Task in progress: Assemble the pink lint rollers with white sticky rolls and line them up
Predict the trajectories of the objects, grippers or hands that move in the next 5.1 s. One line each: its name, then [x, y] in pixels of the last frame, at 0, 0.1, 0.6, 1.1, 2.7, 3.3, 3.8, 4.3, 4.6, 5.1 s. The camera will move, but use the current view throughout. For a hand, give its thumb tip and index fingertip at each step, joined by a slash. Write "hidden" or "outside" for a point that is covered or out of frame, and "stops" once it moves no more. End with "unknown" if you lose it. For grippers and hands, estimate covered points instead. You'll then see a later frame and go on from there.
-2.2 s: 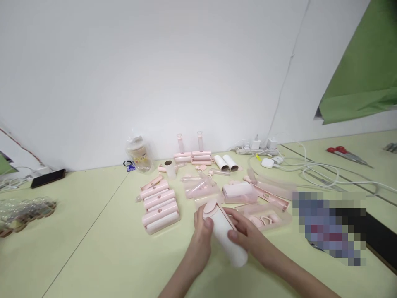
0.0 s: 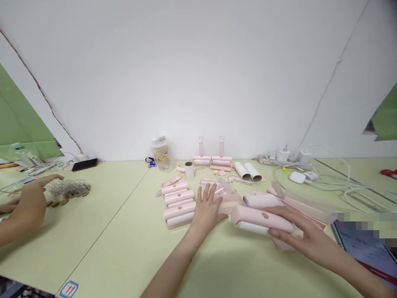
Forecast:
pink lint roller with white roll: [262, 221] [271, 214] [226, 245] [221, 254] [180, 211] stops
translucent pink roller cover: [227, 208] [231, 209] [221, 264] [222, 273] [182, 219] stops
white sticky roll: [252, 171] [252, 171] [252, 171] [252, 171] [252, 171] [252, 171] [254, 170] [236, 225] stops
round pink end cap: hidden hidden hidden hidden hidden hidden hidden [260, 175] [260, 179] [259, 183]
left hand: [226, 213]/[228, 203] [226, 219]/[230, 219] [211, 278]/[199, 239] [211, 280]/[201, 243] unknown
right hand: [270, 230]/[262, 213] [278, 225]/[270, 208] [234, 249]/[227, 239] [229, 260]/[220, 246] [218, 211]/[213, 199] [270, 190]/[268, 193] [253, 172]/[256, 169] [246, 229]/[233, 210] [247, 175]/[247, 171] [257, 182]/[257, 178]

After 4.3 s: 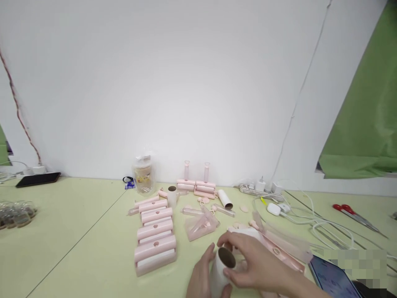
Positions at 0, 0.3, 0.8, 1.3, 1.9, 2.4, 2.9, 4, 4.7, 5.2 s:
white sticky roll: [222, 272] [224, 276] [222, 275] [223, 275] [220, 277] [223, 279] [213, 272] [214, 267] [214, 268] outside
round pink end cap: [244, 208] [243, 211] [242, 214] [246, 215] [219, 261] [223, 267] [212, 261] [198, 251] [204, 248] hidden
pink spindle with end cap: [192, 211] [192, 211] [192, 211] [192, 211] [192, 211] [192, 211] hidden [234, 238] [224, 287] outside
left hand: [225, 284]/[210, 246] [223, 294]/[221, 253] [226, 291]/[216, 251] [226, 288]/[217, 251] [226, 288]/[213, 246] [228, 291]/[225, 257] [219, 283]/[218, 258] [204, 247]/[204, 251] [206, 249]/[210, 249] [222, 272]/[218, 261]
right hand: [232, 277]/[219, 250] [231, 205]/[231, 201] [239, 212]/[239, 208] [241, 209]/[241, 206] [230, 284]/[213, 262] [233, 243]/[226, 231] unknown

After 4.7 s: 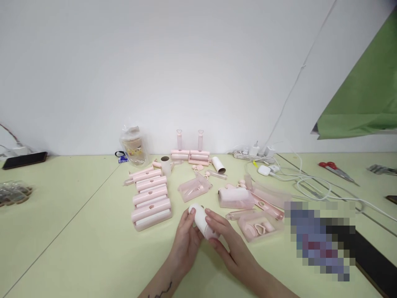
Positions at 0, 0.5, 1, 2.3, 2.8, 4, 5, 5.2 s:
white sticky roll: [203, 222] [211, 244] [237, 222] [299, 197] [233, 217] [218, 236] [216, 239] [226, 258]
pink spindle with end cap: [212, 234] [213, 275] [237, 250] [314, 211] [232, 240] hidden hidden hidden
pink lint roller frame: [266, 206] [266, 206] [266, 206] [244, 181] [210, 221] [205, 233] [205, 230] [216, 236]
left hand: [196, 208]/[201, 208] [210, 224]/[208, 216] unknown
right hand: [213, 242]/[206, 219] [213, 279]/[209, 213] [228, 245]/[239, 206] [293, 203]/[303, 184] [224, 246]/[230, 205] [211, 275]/[216, 222] [229, 278]/[224, 215] [241, 235]/[226, 203]

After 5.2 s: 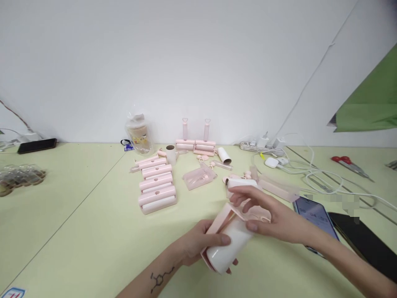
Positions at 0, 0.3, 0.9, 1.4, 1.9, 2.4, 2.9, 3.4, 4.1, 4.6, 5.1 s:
white sticky roll: [230, 243] [231, 266] [226, 237] [237, 269] [238, 276] [236, 276] [235, 276] [229, 259] [212, 240] [212, 235] [202, 223]
pink lint roller frame: [220, 223] [221, 234] [235, 231] [249, 259] [251, 267] [250, 270] [251, 273] [244, 260] [223, 241] [225, 236] [212, 216]
left hand: [230, 239]/[237, 232] [222, 254]/[254, 266] [239, 259]/[226, 204] [236, 260]/[240, 241] [233, 258]/[237, 253] [232, 259]/[233, 255] [233, 263]/[235, 257] [231, 260]/[237, 246] [235, 241]/[230, 233] [233, 233]/[233, 219] [208, 204]/[208, 205]
right hand: [246, 223]/[232, 192] outside/[221, 245] [223, 238]/[225, 230] [247, 289]/[248, 262] outside/[263, 281] outside/[264, 282] outside/[264, 283] [240, 281]/[250, 270] [227, 218]/[216, 213] [223, 219]/[218, 203] [264, 230]/[260, 219]

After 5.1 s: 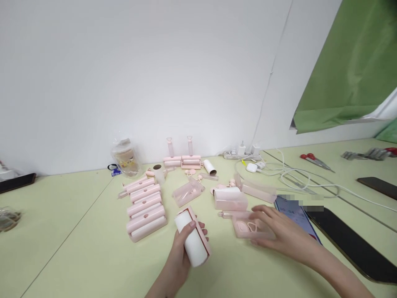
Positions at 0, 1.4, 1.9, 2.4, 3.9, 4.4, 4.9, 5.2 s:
white sticky roll: [191, 239] [157, 242] [185, 237] [201, 247] [155, 260] [148, 243] stops
pink lint roller frame: [200, 231] [170, 232] [189, 221] [202, 233] [153, 248] [144, 232] stops
translucent pink roller cover: [252, 226] [198, 208] [208, 259] [204, 256] [156, 266] [149, 248] stops
left hand: [195, 219]/[196, 220] [162, 220]/[174, 210] [185, 228]/[184, 200] [197, 264]/[193, 231] [146, 267]/[139, 244] [111, 215]/[118, 206] [115, 196]/[133, 191] [145, 235]/[137, 208]
right hand: [250, 236]/[246, 225] [203, 205]/[208, 214] [202, 242]/[199, 221] [215, 237]/[216, 232] [171, 254]/[165, 232] [161, 190]/[163, 185] [152, 183]/[147, 184] [186, 192]/[183, 192]

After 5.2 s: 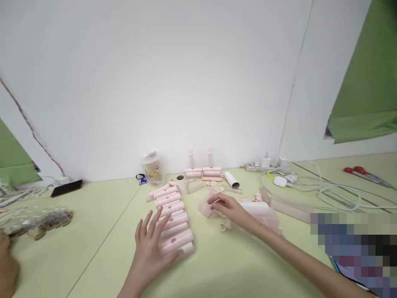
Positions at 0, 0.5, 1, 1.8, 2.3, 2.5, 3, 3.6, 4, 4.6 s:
translucent pink roller cover: [262, 218] [257, 215] [249, 215] [234, 240] [242, 214] [232, 222] [234, 250] [229, 246] stops
white sticky roll: [254, 209] [254, 209] [254, 209] [236, 203] [241, 204] [241, 204] [241, 204] [235, 203] [213, 250] [231, 266]
pink ring hook piece: hidden hidden hidden [240, 240] [250, 224] [252, 220] [246, 220] [244, 218] [244, 218] hidden
left hand: [174, 241]/[166, 214] [186, 242]/[182, 217] [234, 248]/[229, 224] [228, 265]/[227, 231] [237, 240]/[252, 229] [227, 249]/[228, 222] [225, 274]/[224, 238] [218, 237]/[210, 217] [232, 277]/[230, 244] [254, 293]/[246, 259]
right hand: [211, 202]/[208, 202] [256, 220]/[249, 206] [249, 223]/[243, 210] [245, 210]/[243, 208] [249, 218]/[245, 219] [249, 213]/[247, 213] [248, 219]/[251, 219] [234, 206]/[231, 196] [240, 274]/[226, 238] [214, 206]/[218, 208]

